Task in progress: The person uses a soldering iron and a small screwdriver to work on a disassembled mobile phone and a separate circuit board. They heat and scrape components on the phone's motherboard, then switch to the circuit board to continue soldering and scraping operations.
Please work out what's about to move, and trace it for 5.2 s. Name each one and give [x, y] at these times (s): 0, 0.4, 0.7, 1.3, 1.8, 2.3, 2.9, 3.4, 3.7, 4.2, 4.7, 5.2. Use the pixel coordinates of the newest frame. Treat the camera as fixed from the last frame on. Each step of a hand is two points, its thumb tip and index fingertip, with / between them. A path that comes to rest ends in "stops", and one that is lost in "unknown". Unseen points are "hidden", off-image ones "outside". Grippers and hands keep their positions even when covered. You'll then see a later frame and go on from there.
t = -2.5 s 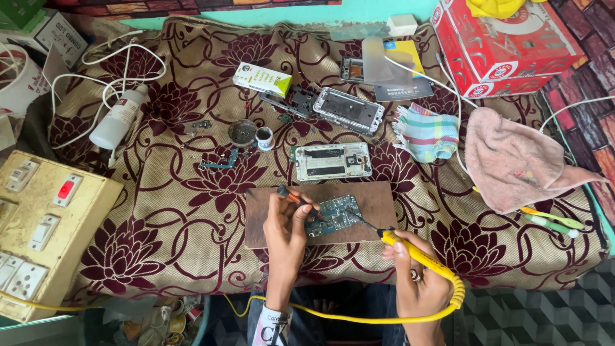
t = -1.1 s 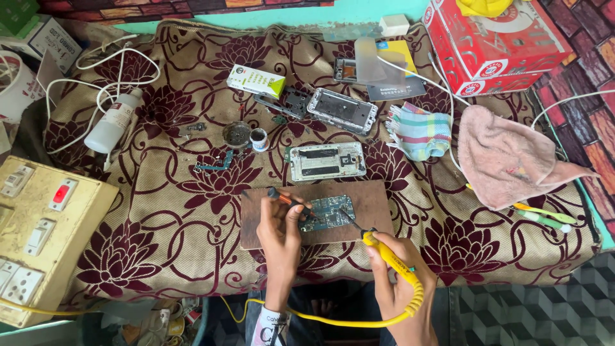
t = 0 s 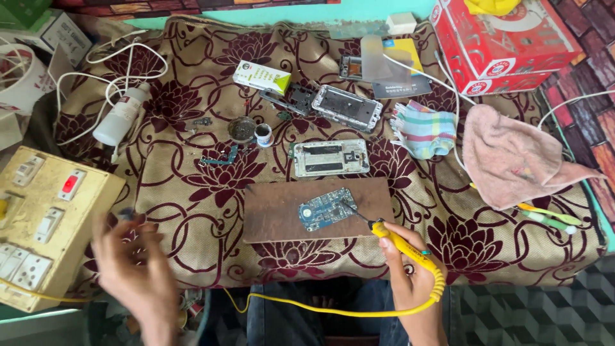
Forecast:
small orange and black screwdriver: [135, 221] [221, 238] [300, 208] [288, 198] [288, 198] [287, 194] stops
left hand: [147, 227]/[133, 220] [229, 235]/[228, 232] [300, 214]/[299, 213] [295, 198]/[292, 194] [295, 198]/[292, 193] [294, 195]/[292, 191] stops

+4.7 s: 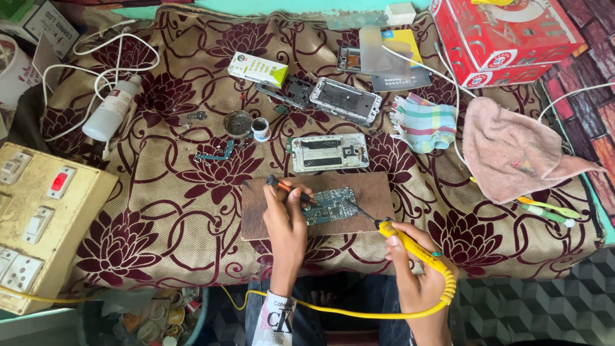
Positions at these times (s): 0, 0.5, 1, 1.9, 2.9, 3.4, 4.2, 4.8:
yellow soldering iron: [410, 244] [409, 246] [397, 271] [454, 257] [416, 239] stops
right hand: [393, 239]/[395, 225] [393, 243]/[395, 227] [402, 283]/[388, 251] [433, 254]/[441, 233] [392, 234]/[396, 221] stops

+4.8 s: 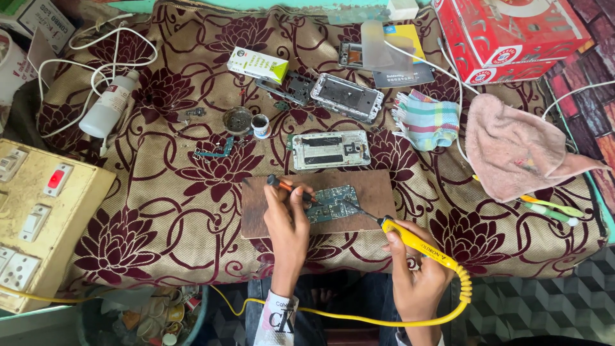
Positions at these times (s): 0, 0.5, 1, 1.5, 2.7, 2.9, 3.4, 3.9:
small orange and black screwdriver: [288, 187] [289, 188] [288, 188] [289, 188] [290, 189] [290, 188] [290, 189] [271, 197]
left hand: [296, 188]/[293, 185] [296, 188]/[293, 186] [296, 188]/[293, 186] [297, 188]/[294, 186] [298, 189]/[294, 186] [298, 189]/[294, 186] [299, 188]/[296, 186] [278, 197]/[277, 193]

